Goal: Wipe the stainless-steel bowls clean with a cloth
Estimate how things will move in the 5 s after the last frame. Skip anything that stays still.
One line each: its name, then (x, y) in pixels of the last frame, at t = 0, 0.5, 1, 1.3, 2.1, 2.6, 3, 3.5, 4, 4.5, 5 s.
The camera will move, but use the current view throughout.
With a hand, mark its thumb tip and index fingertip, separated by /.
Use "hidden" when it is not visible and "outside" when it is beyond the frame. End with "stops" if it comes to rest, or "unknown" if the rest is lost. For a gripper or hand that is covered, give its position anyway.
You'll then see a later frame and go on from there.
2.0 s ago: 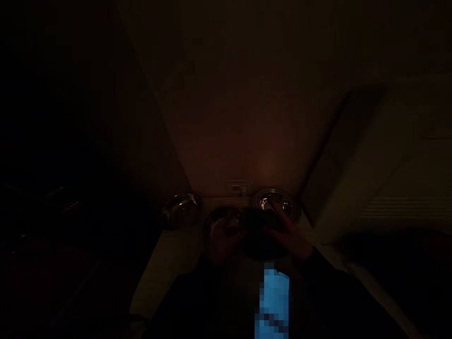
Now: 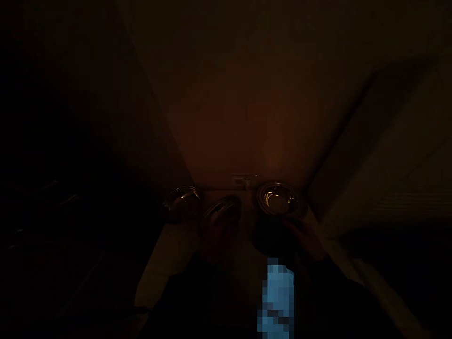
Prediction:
stainless-steel bowl: (222, 214) (220, 205) (223, 193) (225, 186) (230, 186) stops
dark cloth: (273, 235) (264, 225) (251, 194) (249, 184) (241, 187) (234, 189) (234, 192) (234, 193) (233, 191) (234, 196) (235, 195)
left hand: (233, 225)/(238, 215) (207, 201)/(213, 199) unknown
right hand: (282, 219)/(277, 217) (274, 208)/(269, 211) (261, 179)/(259, 178) (258, 174)/(257, 169) (244, 191)/(238, 178) (237, 194)/(234, 182) (237, 196)/(228, 180) (235, 199)/(225, 183) (235, 199)/(224, 184) (235, 196)/(227, 180) (235, 195)/(230, 179)

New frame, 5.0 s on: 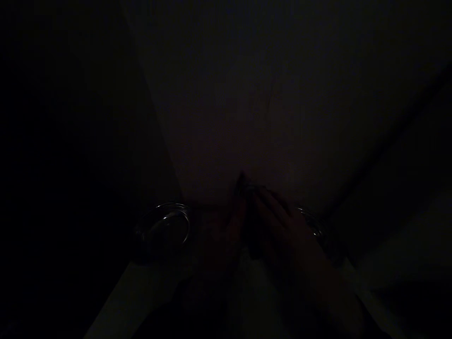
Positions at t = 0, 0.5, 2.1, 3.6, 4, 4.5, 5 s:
dark cloth: (258, 226) (257, 226) (252, 219) (250, 232) (250, 235) (252, 236) (253, 231)
left hand: (245, 197)/(248, 200) (244, 198)/(249, 202) (233, 189)/(238, 192) (237, 193)/(242, 195) (237, 196)/(242, 197) (240, 196)/(242, 193) (240, 199)/(243, 198)
right hand: (256, 227)/(247, 197) (258, 225)/(249, 195) (257, 237)/(239, 211) (256, 234)/(246, 204) (256, 240)/(243, 209) (259, 235)/(247, 205) (259, 230)/(250, 200)

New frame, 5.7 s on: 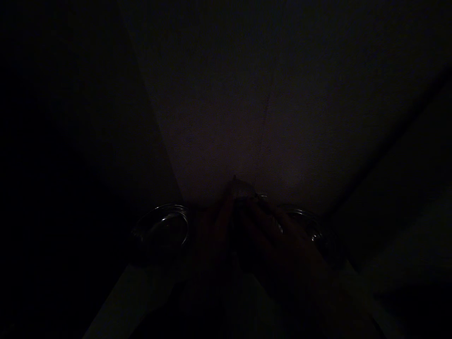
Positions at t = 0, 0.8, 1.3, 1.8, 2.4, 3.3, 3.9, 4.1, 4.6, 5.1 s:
stainless-steel bowl: (245, 205) (248, 210) (253, 215) (254, 213) (254, 212) (253, 212) (255, 214) (252, 210) (256, 213) (256, 211)
dark cloth: (247, 235) (256, 230) (256, 239) (251, 234) (257, 233) (256, 233) (258, 233) (252, 240) stops
left hand: (232, 196)/(237, 198) (238, 198)/(243, 199) (244, 202)/(250, 202) unknown
right hand: (253, 241)/(239, 211) (260, 232)/(252, 200) (258, 241)/(248, 208) (254, 243)/(244, 210) (258, 233)/(253, 200) (255, 235)/(247, 204) (258, 231)/(253, 198) (255, 243)/(242, 212) (256, 240)/(247, 212) (258, 238)/(249, 208)

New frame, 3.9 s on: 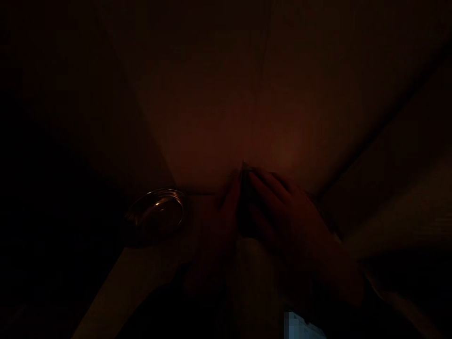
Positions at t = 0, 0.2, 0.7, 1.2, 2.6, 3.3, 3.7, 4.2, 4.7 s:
stainless-steel bowl: (246, 192) (243, 188) (247, 190) (247, 189) (246, 190) (233, 185) (236, 185) (242, 187) (243, 188)
dark cloth: (249, 211) (243, 217) (244, 221) (245, 220) (248, 214) (236, 217) stops
left hand: (238, 179)/(243, 173) (231, 176)/(240, 172) (240, 179)/(243, 177) (241, 179)/(245, 176) (240, 178)/(243, 174) (219, 171)/(230, 175) (227, 175)/(234, 176) (233, 179)/(240, 181) (228, 179)/(240, 183)
right hand: (249, 209)/(245, 176) (246, 220)/(233, 191) (247, 217)/(238, 190) (249, 215)/(240, 186) (249, 207)/(245, 176) (238, 220)/(228, 193) (241, 216)/(231, 190) (243, 213)/(236, 184) (243, 213)/(234, 187)

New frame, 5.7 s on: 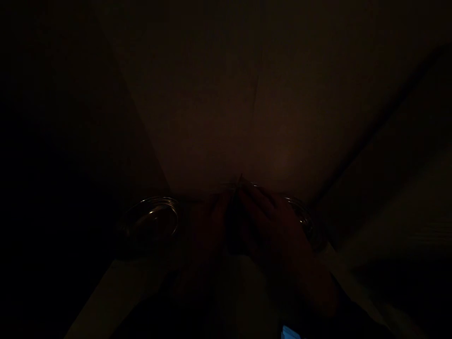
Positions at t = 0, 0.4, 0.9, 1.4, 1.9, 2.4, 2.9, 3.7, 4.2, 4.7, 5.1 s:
dark cloth: (239, 226) (243, 229) (243, 228) (237, 233) (245, 225) (244, 224) (245, 227) (255, 218) (254, 219) (243, 226) (249, 220)
left hand: (229, 191)/(236, 195) (233, 194)/(235, 197) (235, 191)/(239, 196) (225, 185)/(235, 192) (234, 191)/(240, 198) (232, 191)/(240, 198) (233, 192)/(238, 201) (238, 189)/(243, 202) (233, 189)/(237, 196) (233, 190)/(236, 196) (231, 187)/(234, 197)
right hand: (241, 219)/(236, 192) (245, 215)/(240, 190) (246, 213)/(242, 187) (233, 234)/(224, 208) (250, 208)/(245, 189) (246, 212)/(240, 190) (246, 214)/(241, 190) (257, 199)/(250, 181) (256, 202)/(251, 182) (244, 215)/(241, 190) (254, 205)/(250, 184)

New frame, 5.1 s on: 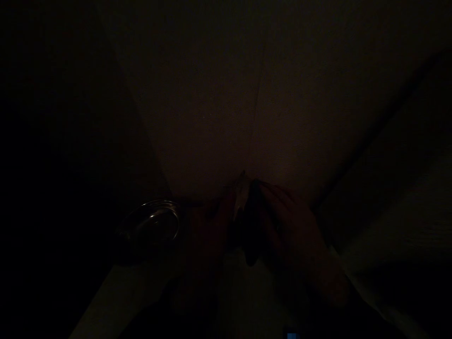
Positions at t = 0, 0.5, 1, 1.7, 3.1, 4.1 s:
stainless-steel bowl: (242, 202) (239, 199) (243, 202) (243, 198) (246, 205) (247, 212)
dark cloth: (253, 224) (242, 224) (242, 229) (240, 228) (250, 230) (260, 227)
left hand: (235, 190)/(238, 201) (230, 188)/(236, 198) (232, 190)/(240, 200) (228, 195)/(235, 192) (236, 194)/(244, 194) (245, 198)/(250, 201)
right hand: (258, 209)/(254, 187) (247, 222)/(242, 194) (244, 227)/(239, 197) (241, 230)/(234, 204) (249, 217)/(245, 191) (260, 206)/(253, 188)

